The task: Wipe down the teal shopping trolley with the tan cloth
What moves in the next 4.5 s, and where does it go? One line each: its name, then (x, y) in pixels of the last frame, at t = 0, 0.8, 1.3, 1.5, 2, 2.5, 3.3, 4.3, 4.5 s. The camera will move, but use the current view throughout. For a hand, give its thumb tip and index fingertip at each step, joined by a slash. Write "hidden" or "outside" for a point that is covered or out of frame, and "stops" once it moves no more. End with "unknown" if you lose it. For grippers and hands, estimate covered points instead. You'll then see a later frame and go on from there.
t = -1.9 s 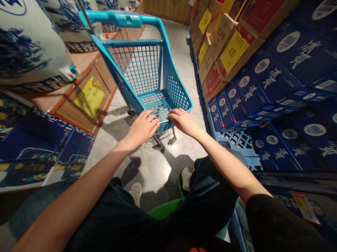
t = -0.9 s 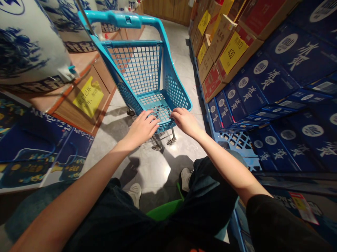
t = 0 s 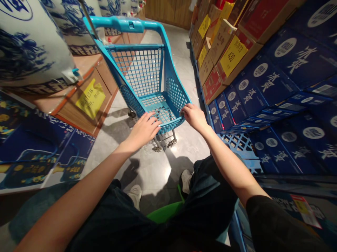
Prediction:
tan cloth: (183, 113) hidden hidden hidden hidden hidden (173, 116) stops
right hand: (184, 114)/(179, 115) (176, 120)/(171, 121) (180, 118)/(176, 119) (173, 122)/(168, 122) (172, 122)/(167, 122) (173, 122)/(166, 121) (178, 118)/(169, 113) (174, 123)/(166, 121) (178, 120)/(171, 119)

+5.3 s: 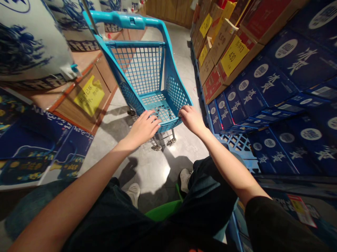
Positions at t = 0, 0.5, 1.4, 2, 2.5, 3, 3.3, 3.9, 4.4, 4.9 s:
right hand: (182, 116)/(177, 117) (184, 115)/(178, 115) (174, 121)/(166, 120) (176, 120)/(168, 119) (170, 124)/(162, 122) (173, 121)/(167, 119) (183, 115)/(176, 114) (184, 114)/(178, 112) (177, 118)/(170, 116) (174, 120)/(167, 119)

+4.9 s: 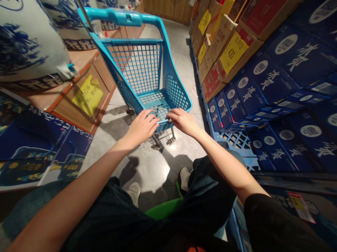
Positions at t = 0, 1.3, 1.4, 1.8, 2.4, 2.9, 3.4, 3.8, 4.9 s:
teal shopping trolley: (144, 74) (144, 75) (144, 74) (145, 75) (141, 76) (134, 82) (123, 86) (122, 87) (119, 84)
tan cloth: hidden (174, 115) (182, 109) (182, 111) (182, 113) (182, 114) (181, 117) (179, 121) (182, 109)
left hand: (158, 124)/(160, 121) (157, 125)/(160, 122) (157, 125)/(160, 122) (157, 125)/(161, 122) (162, 126)/(162, 125) (166, 124)/(168, 121) (147, 116)/(142, 117) (148, 117)/(145, 117) (152, 111)/(151, 111)
right hand: (173, 119)/(166, 117) (178, 116)/(170, 114) (185, 112)/(177, 111) (169, 122)/(161, 120) (177, 120)/(166, 118) (189, 118)/(179, 117) (188, 120)/(178, 118) (184, 124)/(175, 120) (187, 115)/(178, 111)

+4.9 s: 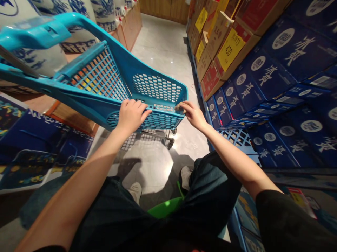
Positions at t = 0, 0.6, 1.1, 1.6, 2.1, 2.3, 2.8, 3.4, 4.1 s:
tan cloth: (180, 108) (176, 116) (174, 116) (174, 115) (176, 115) stops
right hand: (185, 114)/(175, 110) (180, 119)/(171, 113) (180, 120)/(170, 115) (180, 122)/(170, 113) (180, 120)/(172, 113) (181, 118)/(173, 111) stops

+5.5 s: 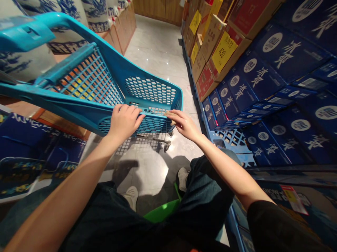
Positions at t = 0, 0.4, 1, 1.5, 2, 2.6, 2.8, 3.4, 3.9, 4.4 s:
tan cloth: (169, 116) (172, 114) (169, 116) (170, 116) (170, 116) (171, 115) (175, 112) (170, 116) (174, 112) (173, 114)
right hand: (175, 122)/(165, 117) (177, 118)/(168, 113) (176, 121)/(165, 117) (175, 121)/(165, 116) (175, 120)/(166, 116) (176, 119)/(166, 115) (179, 116)/(170, 112) (174, 119)/(166, 116) (179, 115)/(170, 112) (178, 119)/(169, 114)

